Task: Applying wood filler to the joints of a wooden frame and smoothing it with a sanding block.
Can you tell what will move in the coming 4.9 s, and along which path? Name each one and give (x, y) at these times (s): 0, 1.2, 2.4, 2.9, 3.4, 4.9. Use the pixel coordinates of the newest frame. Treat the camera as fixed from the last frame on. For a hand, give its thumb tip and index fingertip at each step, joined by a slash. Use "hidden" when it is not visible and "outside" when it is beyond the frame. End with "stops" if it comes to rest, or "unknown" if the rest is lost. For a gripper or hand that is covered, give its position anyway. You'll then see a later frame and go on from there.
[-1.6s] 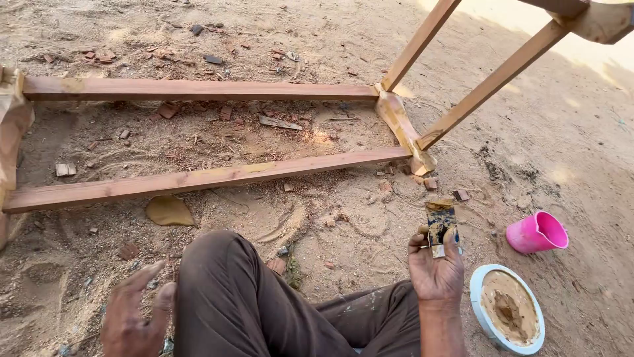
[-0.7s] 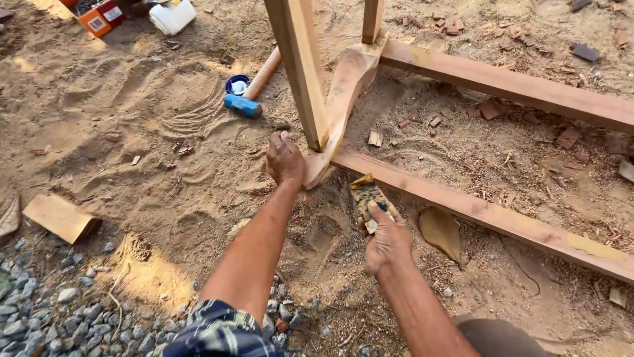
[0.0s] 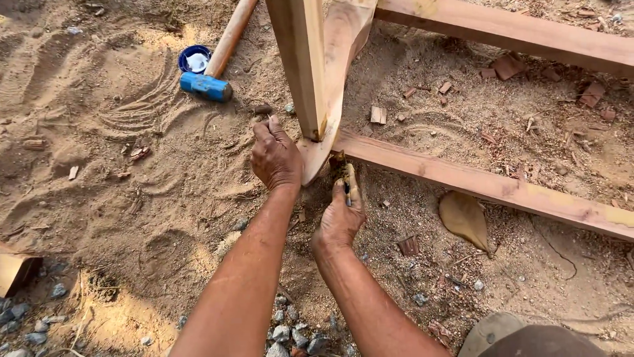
blue and white putty scraper: (342, 177) (337, 179) (343, 166) (346, 179) (344, 162) (345, 172)
right hand: (336, 182)/(349, 167) (340, 192)/(347, 174) (336, 170)/(343, 170) (348, 184)/(353, 181) (333, 172)/(335, 178) (338, 176)/(346, 173)

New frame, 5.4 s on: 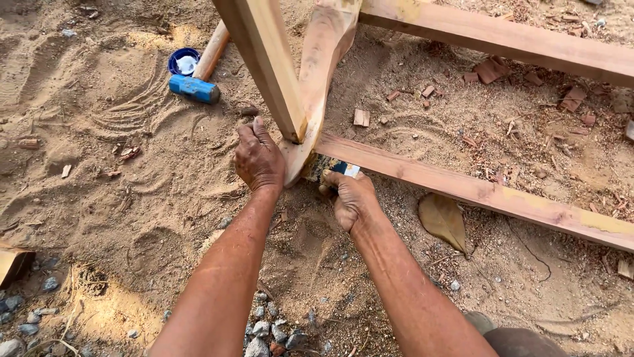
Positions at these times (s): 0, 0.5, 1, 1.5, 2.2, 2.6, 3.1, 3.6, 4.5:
blue and white putty scraper: (334, 170) (340, 156) (338, 158) (313, 168) (284, 159) (293, 148) (292, 147) (289, 175) (278, 159)
left hand: (256, 120)/(258, 133) (255, 118)/(258, 130) (255, 120)/(258, 129) (247, 120)/(253, 128) (236, 122)/(245, 128) (241, 125)/(251, 132) (241, 125)/(248, 131) (229, 129)/(242, 133) (226, 132)/(245, 139)
right hand: (327, 174)/(334, 170) (333, 161)/(340, 160) (334, 163)/(339, 160) (312, 174)/(305, 159) (276, 166)/(278, 150) (296, 155)/(291, 152) (287, 151)/(302, 166) (304, 177)/(278, 172) (303, 150)/(274, 155)

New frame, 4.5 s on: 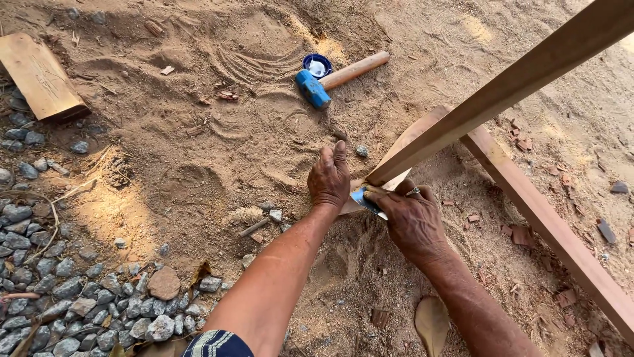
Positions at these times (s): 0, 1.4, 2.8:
blue and white putty scraper: (367, 199) (383, 216) (398, 205)
right hand: (390, 208)/(367, 194) (383, 226)/(375, 213) (421, 202)/(391, 203)

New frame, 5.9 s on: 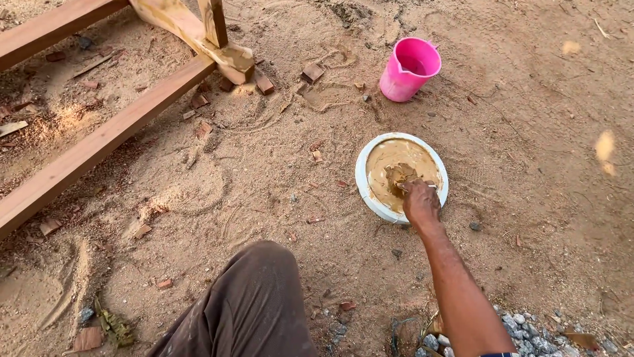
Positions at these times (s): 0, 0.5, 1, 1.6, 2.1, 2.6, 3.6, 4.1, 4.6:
blue and white putty scraper: (406, 184) (414, 191) (395, 164) (222, 101) (202, 83) (197, 87) (189, 87) (201, 78) (195, 73)
right hand: (410, 190)/(406, 185) (424, 198)/(421, 191) (403, 166)/(400, 162) (242, 91)/(226, 82) (202, 80)/(208, 77) (195, 77)/(198, 73) (190, 100)/(190, 83) (204, 76)/(203, 69) (196, 68)/(197, 65)

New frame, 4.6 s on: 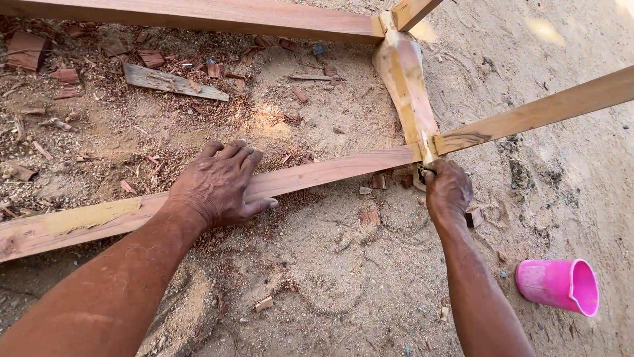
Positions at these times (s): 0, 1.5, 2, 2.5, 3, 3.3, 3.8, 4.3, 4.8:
blue and white putty scraper: (424, 175) (461, 229) (415, 206) (404, 188) (405, 175) (417, 184) (402, 184) (411, 173) (424, 171)
left hand: (274, 206)/(253, 153) (277, 206)/(263, 158) (280, 210)/(260, 162) stops
right hand: (430, 172)/(433, 171) (465, 230)/(470, 222) (425, 204)/(413, 194) (417, 189)/(409, 182) (416, 179)/(410, 171) (428, 187)/(424, 178) (410, 187)/(403, 182) (420, 174)/(413, 169) (431, 168)/(430, 163)

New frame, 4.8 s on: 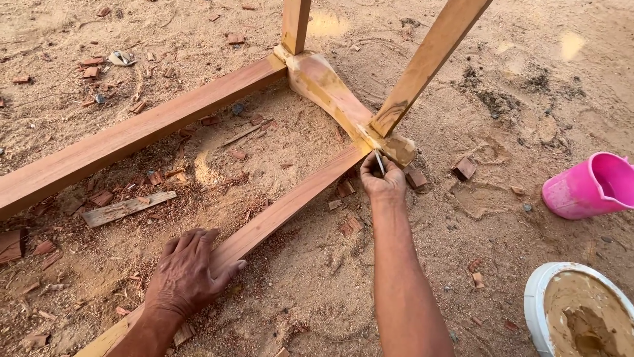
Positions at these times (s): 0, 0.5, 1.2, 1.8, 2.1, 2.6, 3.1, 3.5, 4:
blue and white putty scraper: (379, 162) (398, 182) (362, 179) (374, 165) (369, 193) (368, 178) (370, 177) (371, 184) (383, 178)
right hand: (384, 156)/(382, 152) (403, 176)/(399, 171) (371, 174)/(367, 173) (382, 164)/(383, 160) (375, 191)/(374, 188) (377, 173)/(375, 173) (373, 177)/(379, 172) (377, 183)/(376, 184) (386, 176)/(390, 172)

